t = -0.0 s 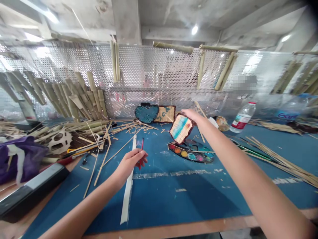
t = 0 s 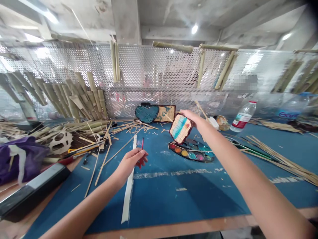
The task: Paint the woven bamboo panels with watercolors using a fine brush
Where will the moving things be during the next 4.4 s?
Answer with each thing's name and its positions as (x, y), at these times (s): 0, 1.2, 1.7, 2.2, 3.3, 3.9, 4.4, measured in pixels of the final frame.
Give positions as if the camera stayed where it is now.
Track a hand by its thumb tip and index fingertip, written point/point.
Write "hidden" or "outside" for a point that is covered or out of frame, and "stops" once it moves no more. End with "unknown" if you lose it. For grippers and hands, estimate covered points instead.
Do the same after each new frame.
red fine paintbrush: (142, 150) (144, 155) (128, 147) (146, 158) (201, 140) (203, 138) (202, 136)
woven bamboo fan with blue stripe: (181, 128) (163, 137) (176, 128) (160, 165) stops
left hand: (147, 150)/(147, 156) (149, 150)/(151, 156) (131, 144)/(135, 148) (150, 154)/(153, 160) (188, 223)/(196, 210) (189, 218)/(197, 210) (189, 215)/(195, 209)
right hand: (179, 110)/(176, 117) (174, 141)/(173, 141) (164, 110)/(158, 115) (168, 160)/(156, 156) (200, 130)/(201, 137) stops

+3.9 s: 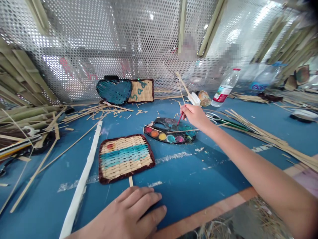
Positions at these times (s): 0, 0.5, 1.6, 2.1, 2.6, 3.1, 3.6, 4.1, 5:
red fine paintbrush: (181, 117) (180, 116) hidden hidden (154, 116) (132, 93) (77, 58) hidden hidden
small water bottle with red label: (226, 88) (226, 88) (226, 88) (226, 88) (226, 88) (222, 69) (142, 93) (127, 97) (123, 108)
left hand: (158, 231)/(169, 214) (157, 232)/(167, 215) (163, 159)/(169, 145) (194, 117)/(190, 122) (154, 100)/(156, 109) (131, 84)/(135, 94) (67, 44)/(73, 57) (103, 93)/(104, 92) (106, 108)/(108, 104)
right hand: (179, 107)/(180, 116) (178, 107)/(179, 116) (175, 120)/(175, 125) (213, 102)/(213, 89) (219, 88)/(237, 80) (211, 76)/(227, 62) (144, 108)/(146, 86) (136, 106)/(130, 91) (132, 111)/(124, 102)

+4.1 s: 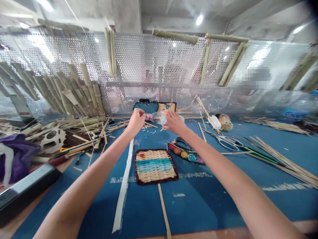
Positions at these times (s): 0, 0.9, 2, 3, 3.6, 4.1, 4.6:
red fine paintbrush: hidden hidden hidden (146, 110) (151, 138) (163, 154) (164, 155)
small water bottle with red label: (160, 118) (155, 125) (152, 126) (172, 112) (218, 116) (260, 119) (260, 121)
left hand: (145, 114)/(145, 113) (142, 124)/(144, 121) unknown
right hand: (164, 124)/(162, 113) (159, 128)/(154, 119) (160, 127)/(155, 119) (170, 108)/(175, 102) unknown

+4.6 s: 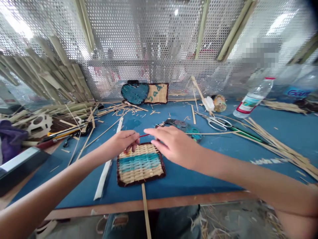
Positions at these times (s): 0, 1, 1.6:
red fine paintbrush: (142, 136) (143, 142) (147, 147)
woven bamboo fan with blue stripe: (141, 165) (142, 165) (149, 165)
left hand: (141, 134)/(138, 144) (132, 191)/(132, 162) (140, 200)/(149, 191)
right hand: (154, 138)/(148, 132) (144, 139)/(144, 143) (146, 148)/(144, 151)

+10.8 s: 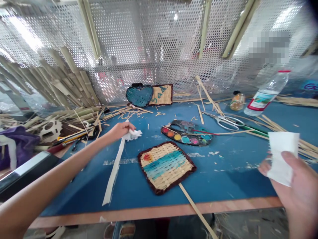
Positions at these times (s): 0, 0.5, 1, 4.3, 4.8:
crumpled white tissue: (133, 135) (133, 139) (139, 117) (102, 134) (102, 134)
crumpled white tissue: hidden hidden hidden (143, 119) (127, 139)
left hand: (133, 129)/(134, 131) (128, 142)/(130, 145) (141, 123)/(140, 121) (149, 127)/(151, 123) (132, 151)/(137, 146)

